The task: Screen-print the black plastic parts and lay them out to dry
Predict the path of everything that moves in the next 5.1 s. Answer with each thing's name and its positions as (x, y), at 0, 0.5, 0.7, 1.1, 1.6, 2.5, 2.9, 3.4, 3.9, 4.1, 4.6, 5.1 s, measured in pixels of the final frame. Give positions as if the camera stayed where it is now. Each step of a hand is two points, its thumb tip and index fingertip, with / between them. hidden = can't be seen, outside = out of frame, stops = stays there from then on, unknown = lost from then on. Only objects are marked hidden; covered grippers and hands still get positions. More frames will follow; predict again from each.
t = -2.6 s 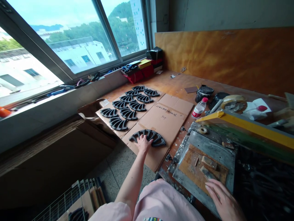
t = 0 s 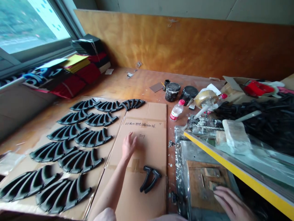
yellow-edged screen printing frame: (243, 161) (243, 161) (243, 161) (243, 161) (243, 161) (243, 161) (243, 161) (243, 161) (243, 161) (243, 161) outside (227, 197)
black plastic handle: (153, 180) (155, 179) (156, 176) (180, 186) (218, 206) (193, 191) (157, 178) (158, 174) (159, 173) (161, 176) (189, 218) (189, 218)
black plastic handle: (146, 177) (146, 177) (146, 177) (146, 177) (146, 177) (146, 177) (149, 174) (149, 173) (150, 172) (152, 174) (155, 180) (157, 186)
left hand: (136, 137)/(133, 132) (152, 189)/(151, 183) (153, 183)/(152, 179) (180, 194)/(177, 191) (215, 209)/(215, 211) (190, 195)/(186, 194) (157, 181)/(153, 178) (157, 179)/(152, 174) (158, 177)/(155, 174) (159, 177)/(155, 174) (261, 191)/(243, 182) (205, 218)/(192, 194)
right hand: (219, 199)/(215, 194) outside/(230, 211) outside/(244, 219) outside/(258, 215) (264, 212)/(250, 203) (261, 202)/(252, 198) (270, 178)/(258, 173) (261, 173)/(253, 168) (229, 188)/(217, 181) (226, 187)/(213, 180) (205, 193)/(200, 177) (267, 176)/(255, 163)

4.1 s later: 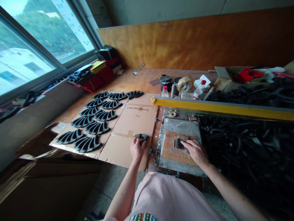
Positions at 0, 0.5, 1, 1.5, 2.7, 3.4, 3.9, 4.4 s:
yellow-edged screen printing frame: (218, 109) (218, 108) (184, 148) (180, 145) (211, 105) (210, 106) (210, 106) (188, 143)
small wooden squeegee: (187, 96) (187, 96) (187, 96) (182, 131) (187, 93) stops
black plastic handle: (181, 144) hidden hidden hidden (180, 144) (151, 144) (135, 144) (136, 144)
left hand: (144, 141)/(142, 140) (150, 99)/(159, 108) (158, 149)/(158, 143) (159, 150)/(158, 144) (154, 106)/(161, 108) unknown
right hand: (189, 146)/(181, 142) (173, 150)/(171, 139) (214, 134)/(211, 128) (186, 146)/(182, 147) (189, 139)/(192, 138) (218, 144)/(215, 143) (188, 144)/(182, 141) (211, 131)/(206, 126)

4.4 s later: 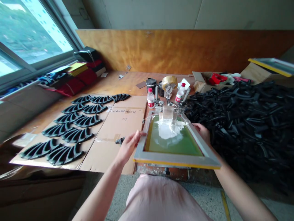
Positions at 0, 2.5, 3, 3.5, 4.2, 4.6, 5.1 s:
yellow-edged screen printing frame: (172, 139) (184, 104) (184, 104) (171, 141) (167, 140) (167, 141) (186, 105)
small wooden squeegee: (168, 114) (168, 114) (168, 114) (168, 114) (165, 127) (166, 126) (169, 96)
right hand: (191, 126)/(187, 122) (213, 131)/(216, 131) (169, 141)/(166, 138) unknown

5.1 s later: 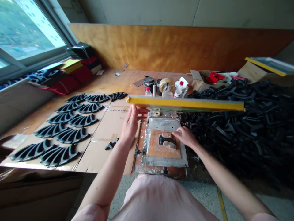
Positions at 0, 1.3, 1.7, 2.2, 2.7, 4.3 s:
yellow-edged screen printing frame: (185, 104) (190, 104) (190, 104) (190, 104) (169, 141) (183, 121)
black plastic handle: (166, 140) hidden (105, 150) stops
black plastic handle: hidden (194, 130) (167, 141) (163, 140) hidden (165, 141)
right hand: (176, 131)/(179, 131) (195, 129)/(198, 127) (169, 141)/(168, 138) (162, 142)/(159, 135) (187, 127)/(186, 125) (182, 121)/(183, 124)

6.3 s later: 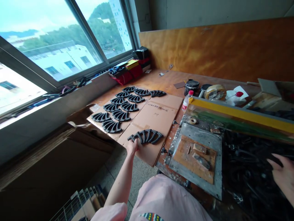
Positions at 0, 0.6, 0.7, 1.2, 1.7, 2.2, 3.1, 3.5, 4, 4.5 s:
yellow-edged screen printing frame: (239, 119) (239, 119) (239, 119) (212, 155) (197, 154) (198, 156) (224, 116) stops
small wooden squeegee: (207, 127) (207, 127) (207, 127) (207, 127) (202, 138) (203, 139) (223, 104) hidden hidden hidden
black plastic handle: (275, 160) (195, 151) (194, 151) hidden hidden hidden (196, 151) (156, 146) (129, 143) (129, 141)
right hand: (269, 160)/(266, 150) (200, 154)/(194, 150) (196, 153)/(192, 146) (237, 155)/(231, 152) (201, 150)/(199, 151) (203, 160)/(197, 158) (204, 156)/(206, 158) (162, 157)/(162, 156) (182, 168)/(181, 167) (197, 179)/(196, 177)

